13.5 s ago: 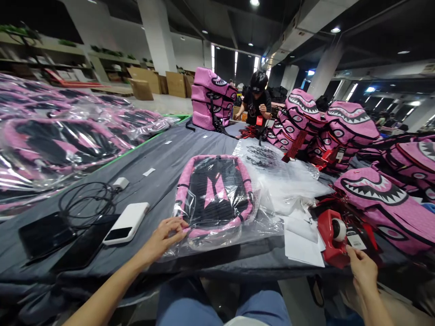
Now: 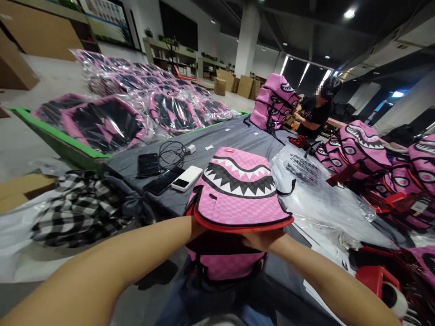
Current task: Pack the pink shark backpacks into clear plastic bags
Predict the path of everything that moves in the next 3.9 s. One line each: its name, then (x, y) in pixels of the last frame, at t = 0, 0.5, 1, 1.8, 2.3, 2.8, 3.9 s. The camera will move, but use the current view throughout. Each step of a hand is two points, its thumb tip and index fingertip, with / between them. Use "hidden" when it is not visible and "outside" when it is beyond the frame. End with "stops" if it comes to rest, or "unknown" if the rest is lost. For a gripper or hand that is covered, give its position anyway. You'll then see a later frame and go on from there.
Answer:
pink shark backpack: hidden (236, 209) (236, 214) (241, 200) (242, 208) (241, 210) (243, 204)

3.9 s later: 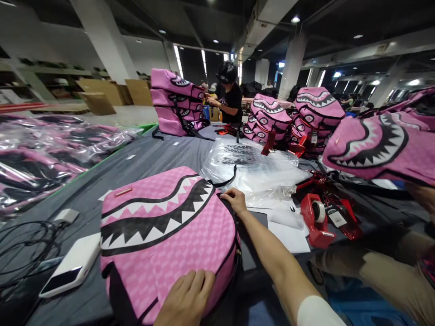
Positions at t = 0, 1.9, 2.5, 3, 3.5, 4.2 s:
pink shark backpack: (170, 237) (166, 225) stops
white wrapping paper sheet: hidden hidden (286, 233) (253, 260) (214, 321) (207, 306)
right hand: (221, 189)/(223, 196) (233, 254)/(234, 254) (288, 225)/(287, 227) (239, 306)/(233, 292) (225, 302)/(228, 287) (217, 283)/(207, 285)

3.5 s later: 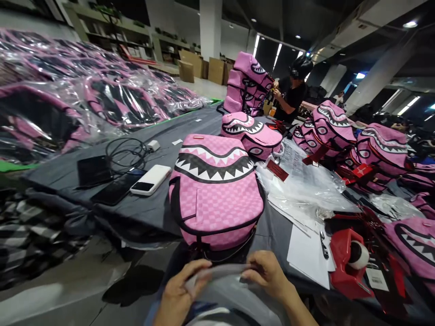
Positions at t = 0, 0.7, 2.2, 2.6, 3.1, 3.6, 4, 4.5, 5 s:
pink shark backpack: (216, 190) (216, 190) (215, 190) (214, 190) (215, 190) (225, 172) (218, 172) (213, 179) (217, 185)
white wrapping paper sheet: (224, 285) (226, 270) (229, 256) (232, 257) (230, 254) (226, 190) (224, 199) (214, 217) (221, 235)
left hand: (207, 273)/(210, 266) (220, 270)/(228, 269) (213, 265)/(222, 258) (217, 261)/(221, 260) (214, 257)/(216, 264) (208, 202)/(198, 190) (208, 196)/(203, 201) (181, 214)/(190, 220) (193, 240)/(206, 239)
right hand: (240, 277)/(243, 266) (238, 257)/(230, 253) (245, 247)/(242, 247) (246, 247)/(247, 250) (245, 248)/(245, 246) (249, 196)/(259, 182) (250, 200)/(247, 200) (242, 219)/(232, 221) (246, 227)/(236, 231)

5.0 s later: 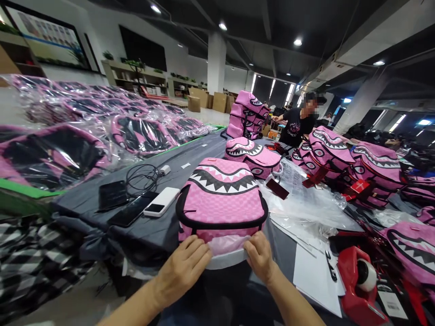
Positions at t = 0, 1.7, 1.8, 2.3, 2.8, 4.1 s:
white wrapping paper sheet: (226, 253) (227, 280) (229, 273) (229, 277) (219, 285) (241, 266)
left hand: (202, 256)/(213, 256) (216, 277)/(215, 278) (220, 280)/(211, 283) (218, 284)/(213, 289) (203, 306)/(218, 304) (233, 277)/(226, 282)
right hand: (249, 245)/(240, 249) (242, 262)/(236, 269) (243, 262)/(237, 270) (242, 259)/(239, 268) (237, 278)/(238, 273) unknown

